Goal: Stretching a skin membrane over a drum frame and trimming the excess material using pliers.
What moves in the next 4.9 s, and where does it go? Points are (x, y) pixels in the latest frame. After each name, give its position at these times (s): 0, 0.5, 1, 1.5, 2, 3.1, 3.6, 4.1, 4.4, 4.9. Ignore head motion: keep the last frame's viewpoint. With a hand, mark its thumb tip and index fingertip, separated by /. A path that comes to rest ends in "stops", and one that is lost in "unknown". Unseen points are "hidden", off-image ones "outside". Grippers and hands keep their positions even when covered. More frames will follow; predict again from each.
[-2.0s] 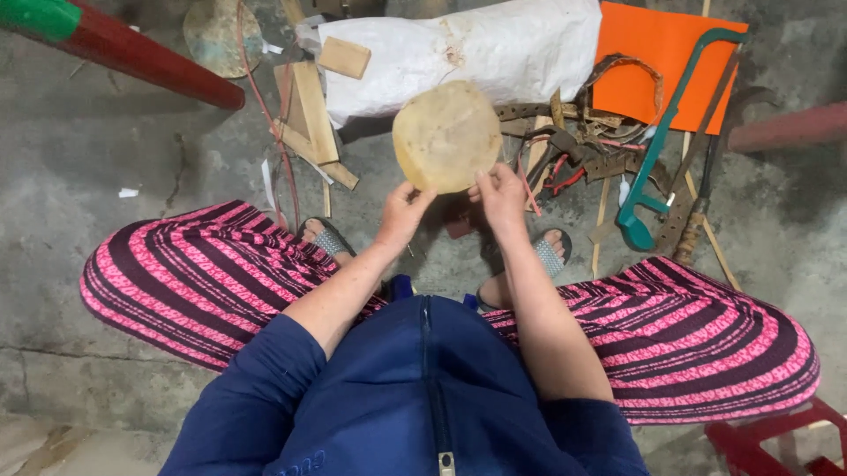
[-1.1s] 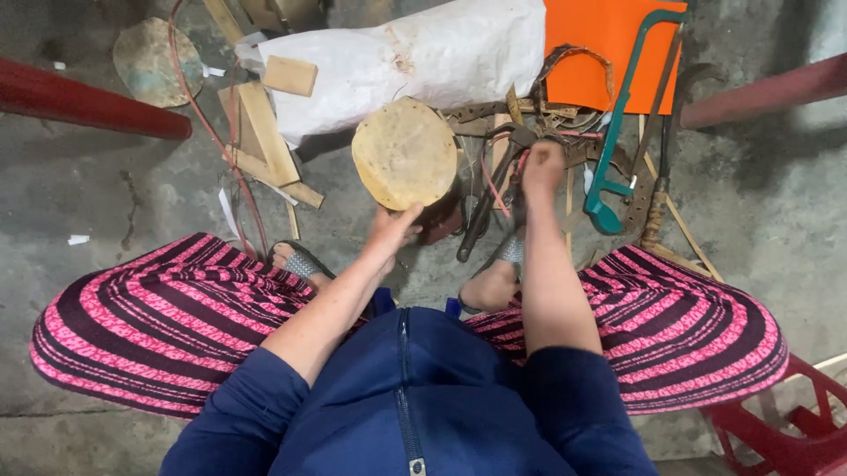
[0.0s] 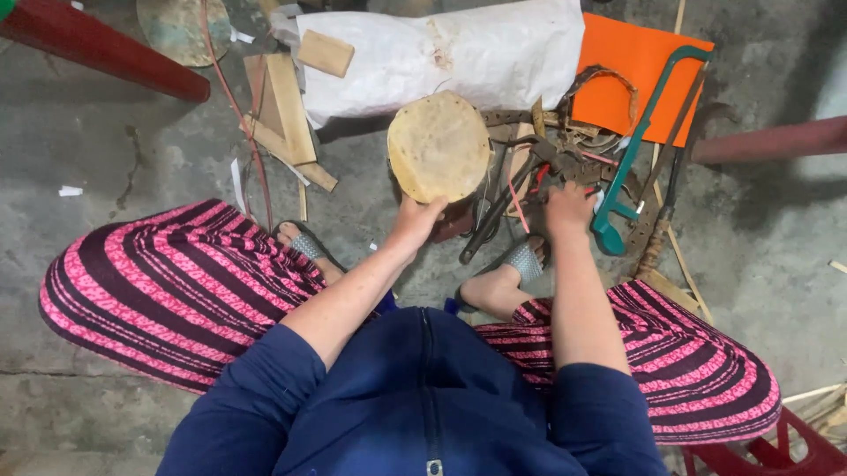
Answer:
red and black handled pliers: (548, 176) (600, 148) (521, 181) (504, 224) (507, 202) (500, 206) (513, 186) (506, 203) (512, 201) (495, 197)
right hand: (548, 201)/(550, 196) (628, 148)/(601, 155) (550, 163)/(510, 177) (499, 228)/(511, 252) (505, 226)/(525, 216) (509, 228)/(500, 199) (513, 215)/(516, 181) (511, 210)/(527, 225) (517, 223)/(530, 209) (507, 210)/(514, 204)

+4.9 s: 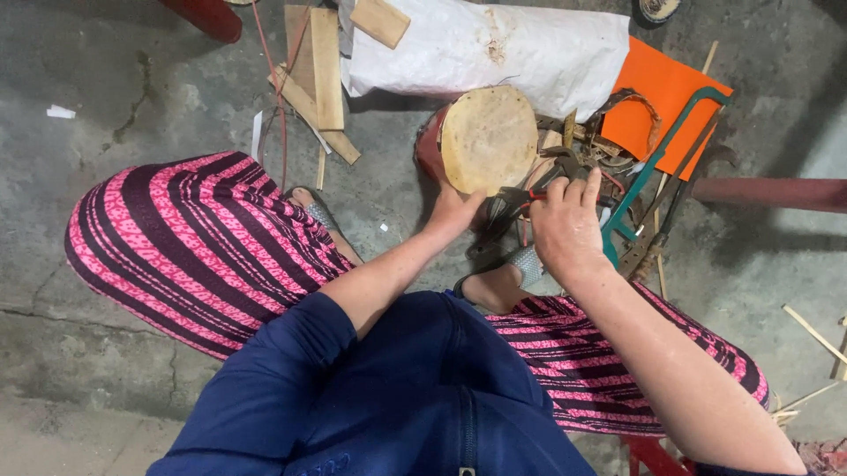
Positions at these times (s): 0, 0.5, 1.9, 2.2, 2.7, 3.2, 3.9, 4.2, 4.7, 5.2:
red and black handled pliers: (529, 198) (521, 199) (532, 199) (523, 204) (556, 187) (597, 182) (541, 222) (525, 213) (518, 199) (510, 196)
right hand: (538, 213)/(546, 208) (532, 204)/(530, 187) (552, 219)/(536, 183) (535, 222)/(527, 184) (564, 230)/(554, 176) (601, 207)/(592, 203) (533, 227)/(540, 240) (521, 226)/(538, 220) (526, 212)/(533, 209) (521, 198)/(525, 192)

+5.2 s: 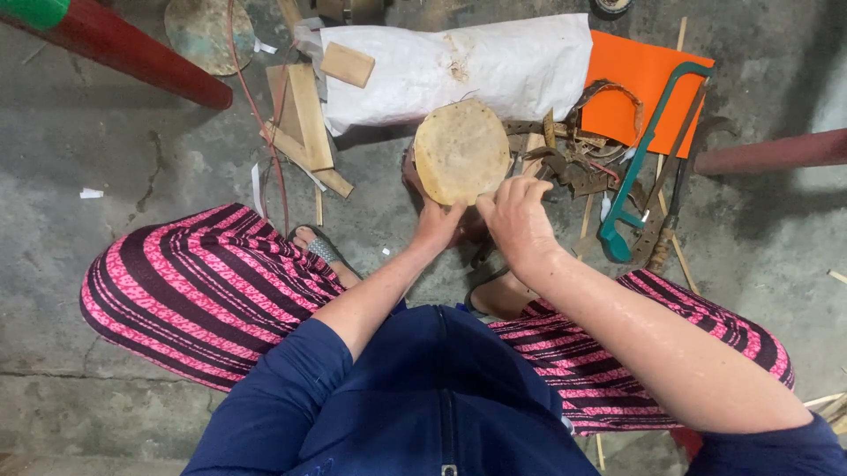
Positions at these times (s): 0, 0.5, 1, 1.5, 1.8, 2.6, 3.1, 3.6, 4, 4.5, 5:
red and black handled pliers: (490, 202) (492, 201) (496, 203) (497, 203) (491, 205) (536, 214) (527, 209) (517, 211) (509, 207) (492, 205) (495, 205)
left hand: (471, 195)/(445, 187) (469, 197)/(443, 190) (469, 199)/(444, 190) (468, 199)/(444, 190) (468, 199)/(443, 189) (445, 194)/(407, 174) (468, 203)/(475, 177) (470, 207)/(478, 184) stops
right hand: (501, 203)/(503, 197) (511, 206)/(514, 197) (517, 205)/(515, 200) (517, 214)/(514, 200) (515, 224)/(506, 201) (525, 219)/(539, 237) (519, 220)/(540, 248) (517, 233)/(530, 223) (519, 220)/(527, 212) (505, 212)/(510, 205) (497, 195)/(506, 192)

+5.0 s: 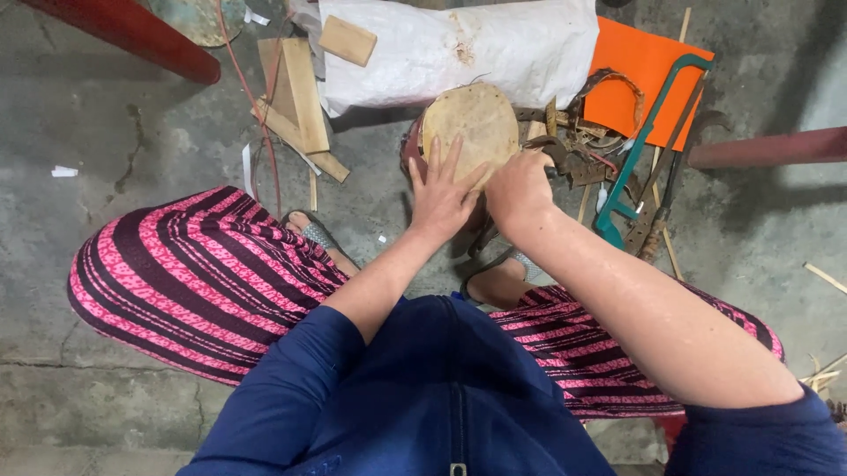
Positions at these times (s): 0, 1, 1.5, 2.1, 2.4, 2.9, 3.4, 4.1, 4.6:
right hand: (504, 182)/(512, 179) (528, 197)/(531, 186) (530, 201)/(534, 186) (533, 207)/(538, 189) (520, 199)/(523, 186) (525, 202)/(528, 190) (529, 203)/(532, 190) (522, 203)/(526, 188) (520, 199)/(523, 186)

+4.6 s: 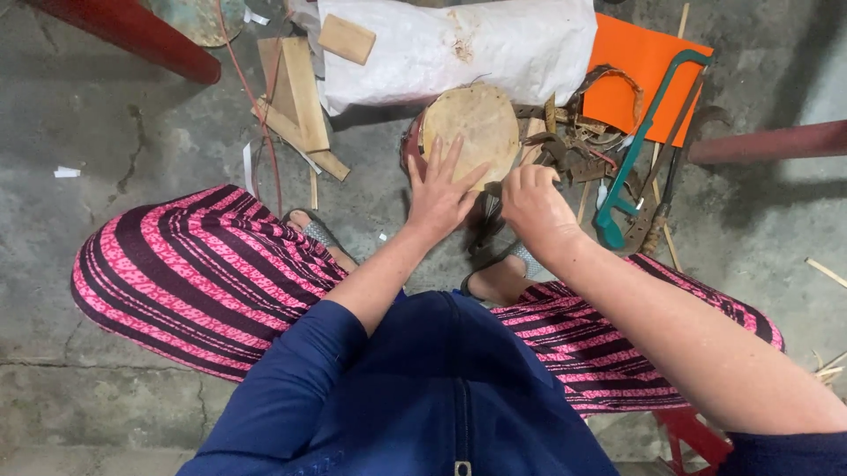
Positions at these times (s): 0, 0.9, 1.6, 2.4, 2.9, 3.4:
red and black handled pliers: (498, 189) (517, 193) (500, 190) stops
right hand: (518, 194)/(521, 181) (526, 212)/(535, 196) (524, 195)/(527, 184) (526, 205)/(532, 184) (529, 199)/(530, 184) (527, 200)/(526, 179)

